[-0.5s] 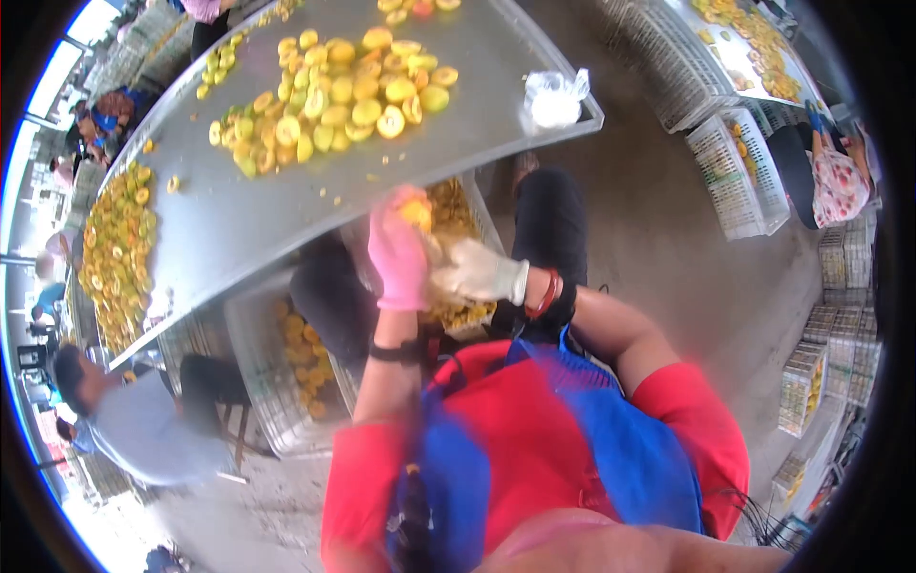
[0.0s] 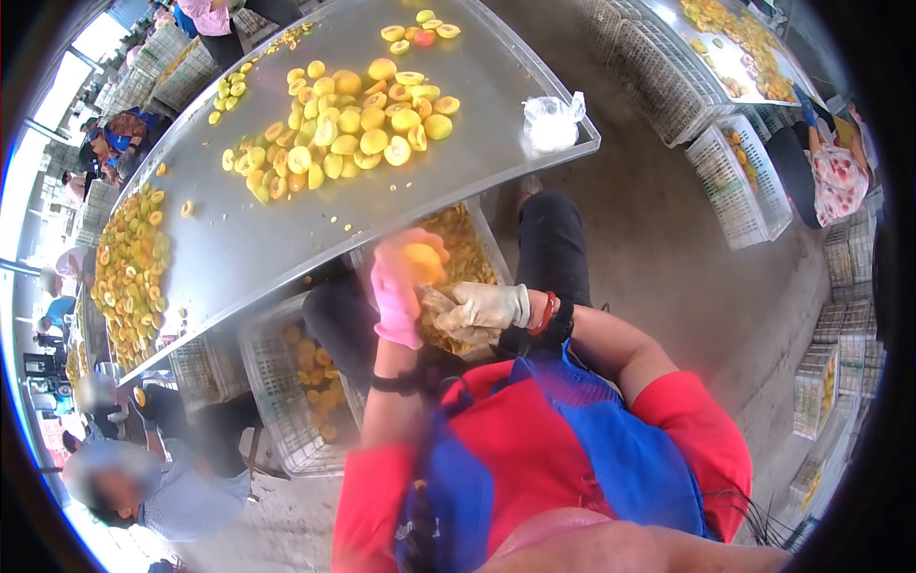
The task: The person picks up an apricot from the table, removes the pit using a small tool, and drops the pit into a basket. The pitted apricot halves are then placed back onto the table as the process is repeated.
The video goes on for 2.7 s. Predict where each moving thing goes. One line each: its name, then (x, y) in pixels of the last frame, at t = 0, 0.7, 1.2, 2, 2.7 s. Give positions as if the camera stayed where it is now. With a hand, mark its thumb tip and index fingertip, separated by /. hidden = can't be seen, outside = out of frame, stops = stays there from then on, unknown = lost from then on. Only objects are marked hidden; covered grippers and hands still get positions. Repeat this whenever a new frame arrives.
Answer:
small metal pitting knife: (437, 301) (452, 303) (462, 288) (437, 249) (444, 269)
yellow apricot half: hidden (350, 164) (376, 171) (408, 234) (425, 245)
left hand: (383, 250)/(421, 239) (336, 196)/(309, 178) (383, 161)/(369, 149) (373, 223)/(404, 209) (394, 237)/(421, 221)
right hand: (441, 326)/(451, 324) (463, 321)/(463, 309) (470, 303)/(474, 292) (436, 270)/(440, 253) (441, 293)/(437, 292)

